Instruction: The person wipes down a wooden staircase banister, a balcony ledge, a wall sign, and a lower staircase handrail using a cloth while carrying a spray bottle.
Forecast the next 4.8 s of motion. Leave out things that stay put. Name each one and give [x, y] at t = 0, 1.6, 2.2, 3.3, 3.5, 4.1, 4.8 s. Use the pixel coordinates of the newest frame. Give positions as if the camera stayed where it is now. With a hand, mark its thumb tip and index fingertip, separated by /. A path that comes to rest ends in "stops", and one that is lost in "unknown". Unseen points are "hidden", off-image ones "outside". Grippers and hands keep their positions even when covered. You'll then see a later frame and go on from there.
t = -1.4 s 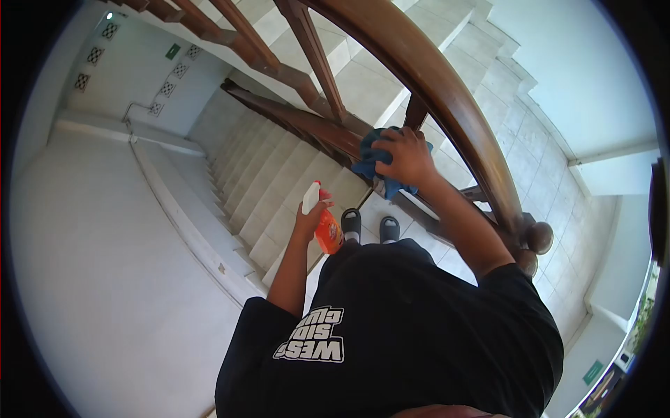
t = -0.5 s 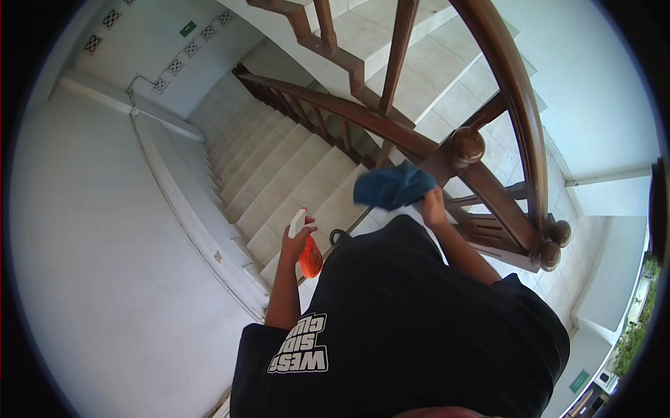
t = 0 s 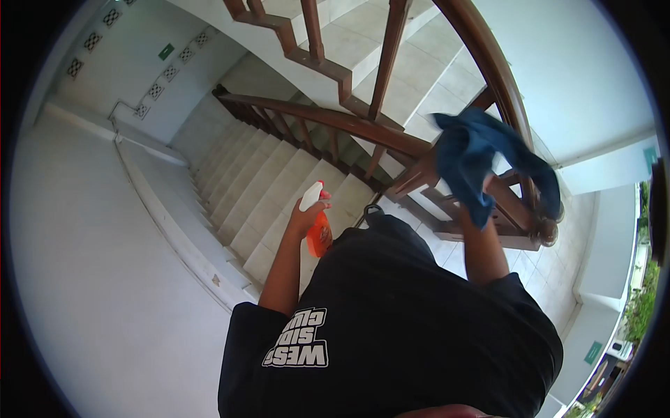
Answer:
blue cloth: [476, 152] [460, 213] [503, 235] [522, 276] [515, 261] [535, 304] [568, 348]
orange spray bottle: [317, 224] [315, 243] [362, 257] [428, 233] [434, 223] [485, 249] [509, 253]
left hand: [325, 203]/[326, 192] [325, 225]/[327, 214] [374, 240]/[375, 227] [442, 235]/[446, 230] [446, 230]/[451, 226] [490, 262]/[492, 262] [509, 259]/[508, 257]
right hand: [490, 147]/[469, 132] [474, 208]/[467, 195] [520, 231]/[521, 222] [533, 269]/[536, 273] [519, 258]/[515, 253] [534, 318]/[535, 309] [570, 356]/[569, 347]

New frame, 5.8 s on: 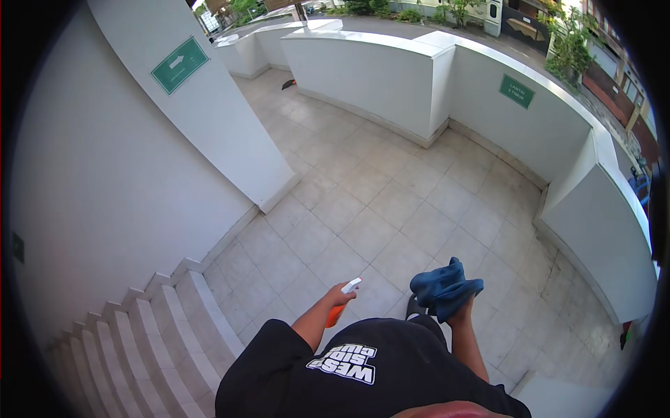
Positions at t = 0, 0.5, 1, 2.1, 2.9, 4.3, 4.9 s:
blue cloth: [445, 288] [495, 179] [479, 127] [475, 80] [434, 44] [504, 67] [524, 75]
orange spray bottle: [339, 304] [347, 311] [356, 230] [407, 144] [404, 98] [439, 96] [436, 95]
left hand: [356, 296]/[358, 288] [359, 296]/[355, 292] [366, 220]/[364, 219] [415, 138]/[411, 141] [407, 93]/[404, 95] [447, 96]/[443, 100] [443, 95]/[438, 98]
right hand: [481, 282]/[454, 265] [501, 165]/[486, 152] [496, 116]/[472, 112] [482, 73]/[470, 77] [428, 47]/[426, 42] [506, 67]/[509, 72] [520, 73]/[522, 79]

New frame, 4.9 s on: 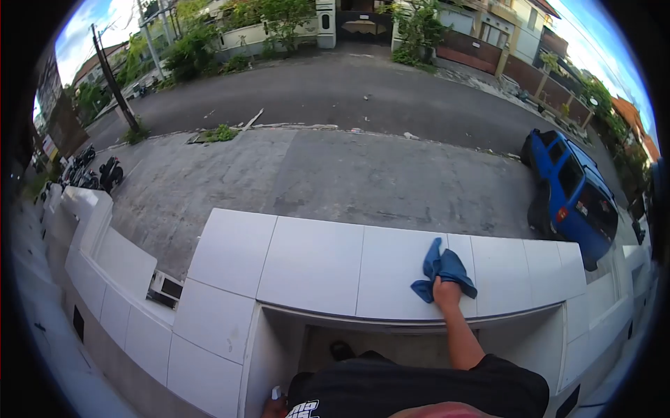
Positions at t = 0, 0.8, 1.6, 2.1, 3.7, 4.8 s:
blue cloth: [444, 272] [489, 257] [317, 285] [240, 410] hidden hidden
orange spray bottle: [276, 396] [271, 384] outside outside outside hidden
left hand: [287, 391]/[282, 391] [281, 384]/[282, 380] [299, 406]/[291, 402] outside outside unknown
right hand: [437, 276]/[440, 286] [478, 258]/[484, 260] [313, 297]/[315, 289] [247, 414]/[242, 410] unknown

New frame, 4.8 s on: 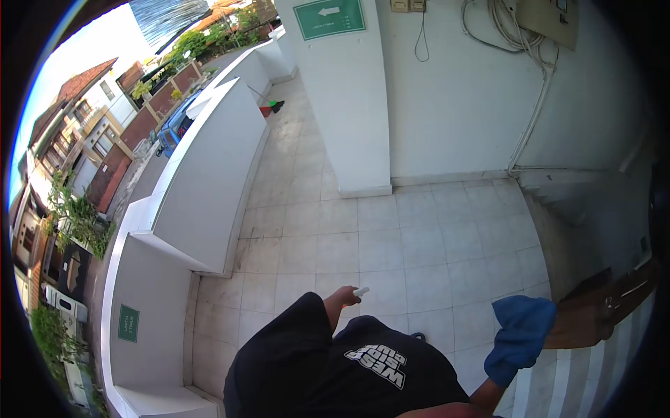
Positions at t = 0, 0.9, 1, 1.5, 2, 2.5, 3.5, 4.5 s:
blue cloth: [519, 334] [498, 183] [485, 172] [417, 83] [392, 56] [382, 50] [339, 39] hidden
orange spray bottle: [357, 294] [373, 246] [372, 231] [350, 225] [328, 236] [284, 195] [295, 210] hidden
left hand: [361, 302]/[360, 295] [383, 244]/[380, 241] [382, 230]/[379, 226] [354, 216]/[348, 217] [327, 225]/[323, 229] [289, 194]/[286, 196] [300, 204]/[297, 207] unknown
right hand: [520, 323]/[531, 313] [509, 165]/[500, 154] [498, 160]/[487, 152] [420, 66]/[408, 69] [392, 53]/[388, 47] [378, 49]/[372, 39] [333, 49]/[337, 37] unknown

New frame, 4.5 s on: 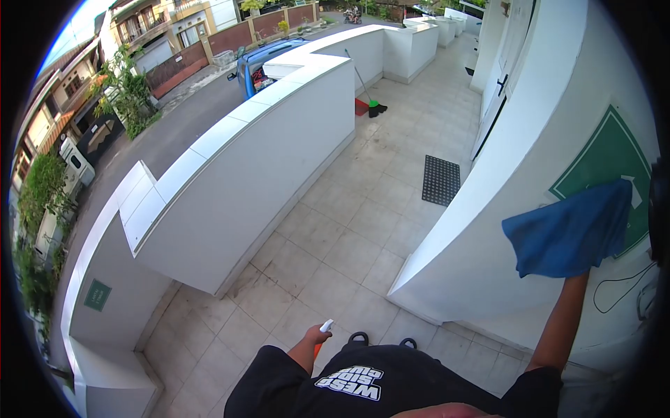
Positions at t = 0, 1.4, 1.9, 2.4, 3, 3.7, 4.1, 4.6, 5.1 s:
blue cloth: hidden [528, 243] [523, 216] [542, 203] [582, 204] [597, 259] [545, 197] [594, 251] [581, 231]
orange spray bottle: hidden [327, 331] [326, 334] [316, 341] [313, 341] [308, 344] [320, 338] stops

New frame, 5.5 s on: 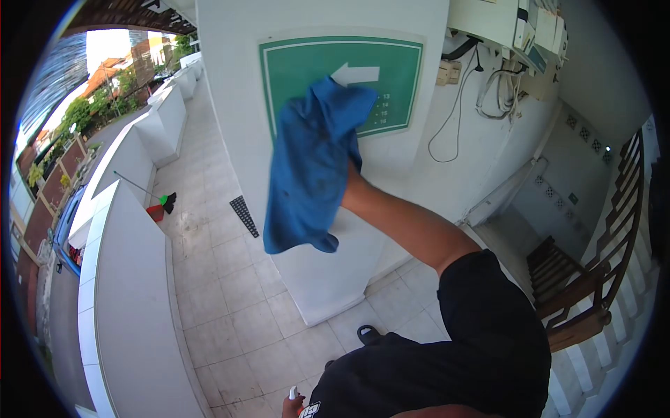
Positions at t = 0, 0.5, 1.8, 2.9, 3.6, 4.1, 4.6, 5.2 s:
blue cloth: [314, 162] [334, 280] [290, 378] [293, 401] [396, 413] outside outside hidden
orange spray bottle: [296, 402] [306, 344] [307, 389] [304, 394] outside outside outside hidden
left hand: [305, 396]/[296, 389] [311, 337]/[303, 321] [305, 371]/[301, 368] [307, 388]/[301, 388] [389, 415]/[390, 417] outside outside [334, 417]/[321, 413]
right hand: [300, 154]/[293, 129] [313, 287]/[316, 280] [432, 90]/[436, 73] [318, 96]/[323, 82] [200, 182]/[194, 170] [159, 214]/[152, 204] [125, 278]/[118, 269] [426, 154]/[429, 144]

